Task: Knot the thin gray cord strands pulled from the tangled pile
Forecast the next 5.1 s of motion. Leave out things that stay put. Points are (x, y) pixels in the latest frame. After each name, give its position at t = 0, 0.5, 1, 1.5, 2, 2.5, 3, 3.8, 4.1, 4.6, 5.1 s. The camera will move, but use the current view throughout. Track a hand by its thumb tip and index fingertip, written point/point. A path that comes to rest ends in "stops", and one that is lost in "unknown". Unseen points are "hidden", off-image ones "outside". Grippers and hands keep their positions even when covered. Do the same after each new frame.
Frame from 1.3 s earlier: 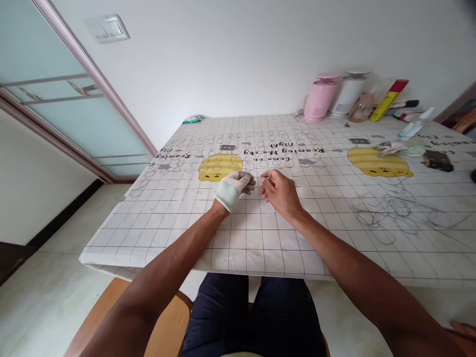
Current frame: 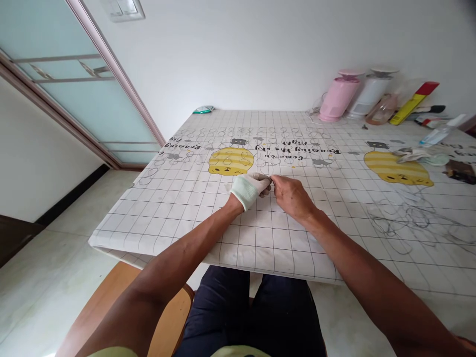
thin gray cord strand: (271, 179) (270, 175) (270, 175) (270, 177) (272, 176) (276, 180) (274, 179) (277, 178) (276, 178) (274, 177) (280, 175)
left hand: (269, 182)/(271, 187) (269, 180)/(271, 183) (268, 179)/(270, 182) (268, 183)/(270, 185) (267, 180)/(270, 183) (271, 188)/(275, 196) (265, 185)/(268, 193) (278, 197)/(273, 179) (271, 190)/(271, 183) (275, 191)/(268, 180) (272, 193)/(275, 191)
right hand: (278, 185)/(274, 193) (277, 181)/(268, 178) (277, 178)/(269, 174) (276, 182)/(266, 184) (280, 172)/(275, 181) (279, 170)/(276, 178) (280, 170)/(277, 177) (284, 168)/(280, 174) (283, 168)/(279, 174) (282, 169)/(278, 175) (286, 168)/(284, 171)

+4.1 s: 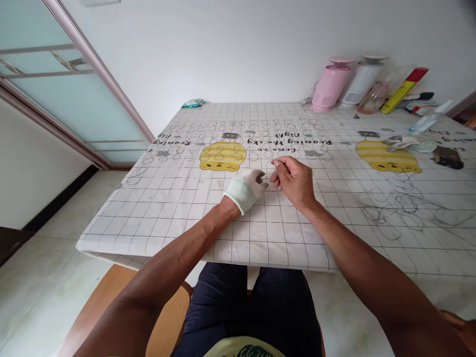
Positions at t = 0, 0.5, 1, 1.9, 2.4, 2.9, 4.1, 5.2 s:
thin gray cord strand: (269, 172) (267, 171) (273, 168) (152, 182) hidden hidden hidden hidden
left hand: (264, 184)/(264, 177) (268, 185)/(261, 174) (265, 187)/(268, 185) (154, 188)/(154, 188) unknown
right hand: (275, 161)/(271, 168) (273, 162)/(270, 169) (278, 161)/(276, 164) (263, 175)/(262, 183) (263, 181)/(264, 189) unknown

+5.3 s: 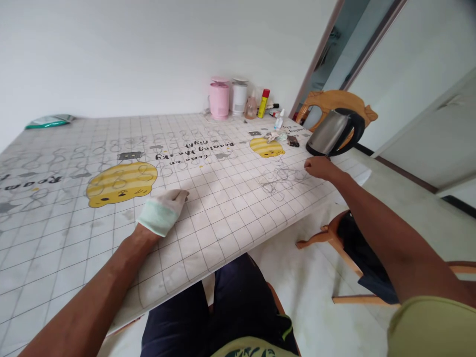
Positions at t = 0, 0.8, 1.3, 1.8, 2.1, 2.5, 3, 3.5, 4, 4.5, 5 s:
thin gray cord strand: hidden hidden (295, 176) (302, 172) (295, 168) (298, 160) (254, 159) (200, 184) (192, 188) (192, 193) (181, 192)
right hand: (308, 169)/(306, 171) (280, 183)/(274, 182) (305, 169)/(296, 170) (308, 154)/(306, 156) (302, 152)/(301, 151) (308, 142)/(303, 140) (260, 135)/(262, 137) (192, 167)/(196, 166) (194, 180)/(196, 176) (194, 192)/(194, 185) (227, 170)/(227, 167)

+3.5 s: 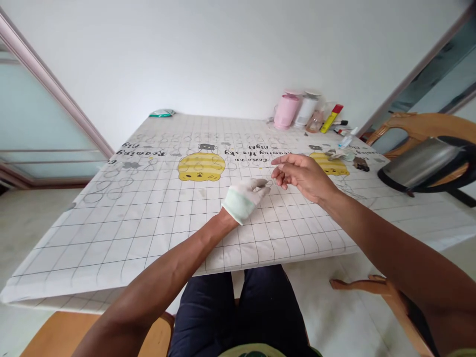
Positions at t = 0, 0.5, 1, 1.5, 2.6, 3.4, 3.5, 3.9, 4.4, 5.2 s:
thin gray cord strand: (271, 182) (263, 184) (259, 188) (250, 185) (243, 179) (249, 181) (247, 181) (254, 184) (256, 189) (252, 181)
left hand: (267, 187)/(267, 185) (254, 179)/(255, 189) (248, 183)/(249, 187) (242, 176)/(242, 188) (241, 172)/(242, 176) (248, 177)/(251, 184) (245, 177)/(248, 184) (254, 181)/(253, 189) (256, 188)/(253, 195) (248, 172)/(249, 178)
right hand: (275, 165)/(275, 165) (270, 177)/(272, 174) (264, 188)/(264, 182) (298, 176)/(297, 173) (250, 184)/(241, 174) (247, 183)/(255, 195) (247, 185)/(256, 196) (254, 175)/(252, 182) (262, 169)/(261, 178) (268, 163)/(261, 170)

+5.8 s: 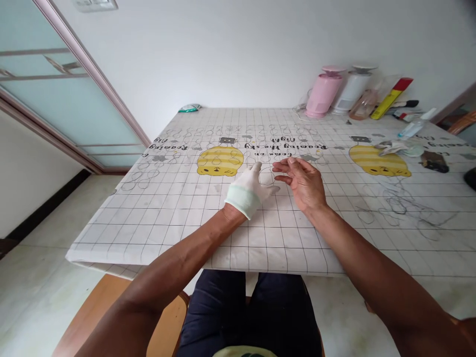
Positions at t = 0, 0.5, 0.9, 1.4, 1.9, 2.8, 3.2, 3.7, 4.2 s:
thin gray cord strand: (269, 176) (267, 177) (270, 175) (267, 176) (270, 183) (272, 174) (277, 167) (268, 173) (263, 177)
left hand: (276, 187)/(261, 163) (265, 183)/(264, 172) (270, 182)/(259, 164) (264, 168)/(268, 172) (268, 177)/(265, 183) (248, 148)/(260, 166) (271, 169)/(272, 167) (264, 167)/(267, 170) (261, 173)/(263, 170)
right hand: (291, 157)/(283, 163) (287, 160)/(279, 166) (289, 157)/(283, 163) (284, 160)/(277, 166) (288, 166)/(281, 175) (293, 165)/(287, 169) (298, 154)/(290, 156) (275, 165)/(271, 174) (267, 173)/(265, 178)

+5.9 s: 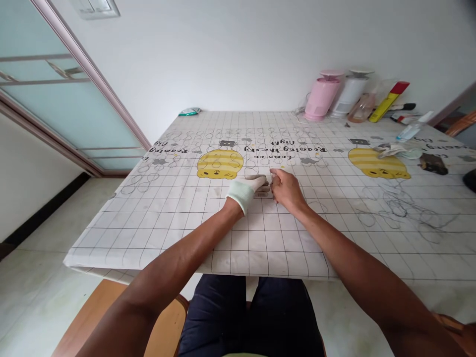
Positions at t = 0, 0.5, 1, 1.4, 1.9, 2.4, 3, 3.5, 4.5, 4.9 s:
thin gray cord strand: (269, 178) (267, 175) (267, 177) (266, 177) (266, 177) (266, 186) (265, 191) (268, 182) stops
left hand: (269, 179)/(267, 179) (265, 170)/(263, 175) (248, 154)/(264, 171) (246, 154)/(261, 170) (261, 175)/(264, 179) (272, 193)/(269, 196) (273, 197)/(267, 198) (268, 175)/(264, 184) (271, 180)/(269, 187) (273, 180)/(269, 186)
right hand: (269, 177)/(266, 171) (271, 174)/(267, 170) (276, 175)/(267, 173) (276, 175)/(268, 173) (276, 176)/(266, 172) (273, 185)/(260, 182) (274, 193)/(261, 192) (272, 176)/(271, 183) (271, 175)/(267, 182) (274, 180)/(279, 194)

